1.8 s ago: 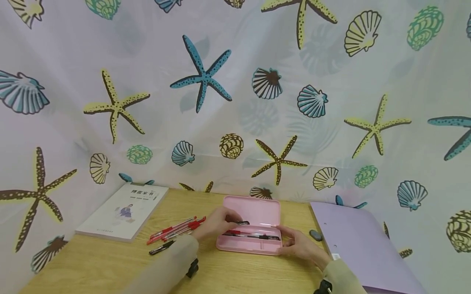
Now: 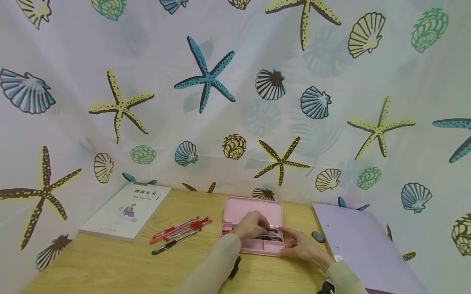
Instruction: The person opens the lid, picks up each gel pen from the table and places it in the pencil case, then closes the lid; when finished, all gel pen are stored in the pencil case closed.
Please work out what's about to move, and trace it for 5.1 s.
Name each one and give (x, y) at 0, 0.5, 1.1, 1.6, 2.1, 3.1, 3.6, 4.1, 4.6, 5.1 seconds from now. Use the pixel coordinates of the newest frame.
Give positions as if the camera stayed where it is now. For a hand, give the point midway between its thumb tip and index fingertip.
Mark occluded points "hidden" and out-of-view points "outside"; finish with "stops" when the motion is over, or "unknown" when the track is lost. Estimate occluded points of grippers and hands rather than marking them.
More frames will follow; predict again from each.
black gel pen: (177, 241) (177, 241) (177, 241) (177, 241) (177, 241) (177, 241) (177, 241) (179, 243) (181, 244) (192, 232)
left hand: (253, 222) (254, 223) (253, 221) (247, 216) (234, 212) (194, 217) (176, 225) (172, 235) (175, 235) (184, 225)

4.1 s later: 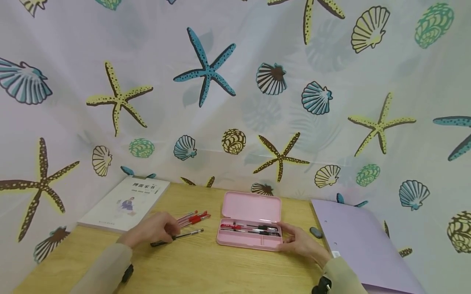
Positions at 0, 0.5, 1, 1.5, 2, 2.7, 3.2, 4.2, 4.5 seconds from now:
black gel pen: (177, 237) (180, 238) (191, 227) (203, 219) (212, 214) (227, 216) (240, 221) (247, 225) (248, 224)
left hand: (171, 229) (174, 229) (183, 219) (196, 212) (203, 206) (215, 207) (225, 212) stops

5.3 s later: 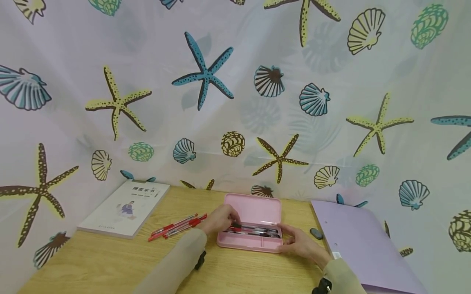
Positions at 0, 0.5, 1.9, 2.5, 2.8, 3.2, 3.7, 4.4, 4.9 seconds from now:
red gel pen: hidden hidden (193, 224) (194, 228) (196, 230) (196, 229) (203, 224) (216, 215) (235, 220)
left hand: (223, 214) (217, 210) (191, 213) (194, 217) (196, 220) (198, 218) (205, 211) (220, 207) (234, 213)

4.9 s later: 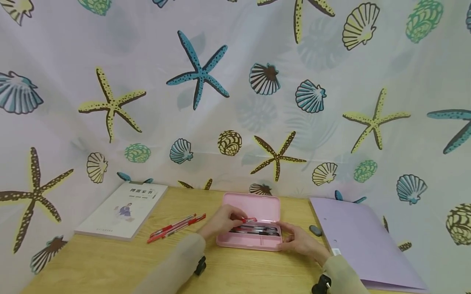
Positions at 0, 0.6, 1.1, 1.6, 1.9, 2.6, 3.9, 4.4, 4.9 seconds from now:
red gel pen: (234, 220) (248, 226) (252, 228) stops
left hand: (232, 213) (245, 219) (249, 221) (248, 220) (249, 220) (251, 219) (215, 212) (196, 209) (194, 211)

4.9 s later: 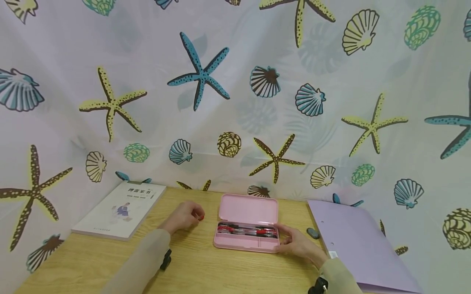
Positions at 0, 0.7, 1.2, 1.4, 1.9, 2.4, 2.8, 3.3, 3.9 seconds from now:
red gel pen: hidden (193, 227) (200, 220) (207, 217) (220, 220) (238, 226) (246, 229) stops
left hand: (193, 211) (200, 216) (207, 209) (214, 210) (227, 213) (238, 219) (246, 223) (248, 226) (250, 226)

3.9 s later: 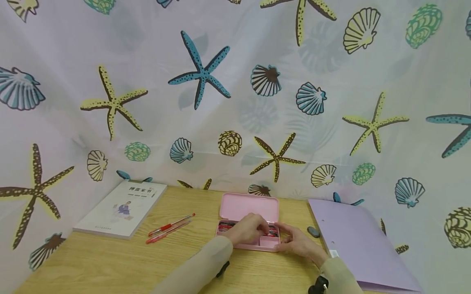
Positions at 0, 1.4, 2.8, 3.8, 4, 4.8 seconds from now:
red gel pen: (169, 232) (169, 232) (169, 232) (171, 234) (171, 235) (191, 222)
left hand: (250, 224) (217, 211) (180, 213) (174, 222) (177, 222) (194, 209)

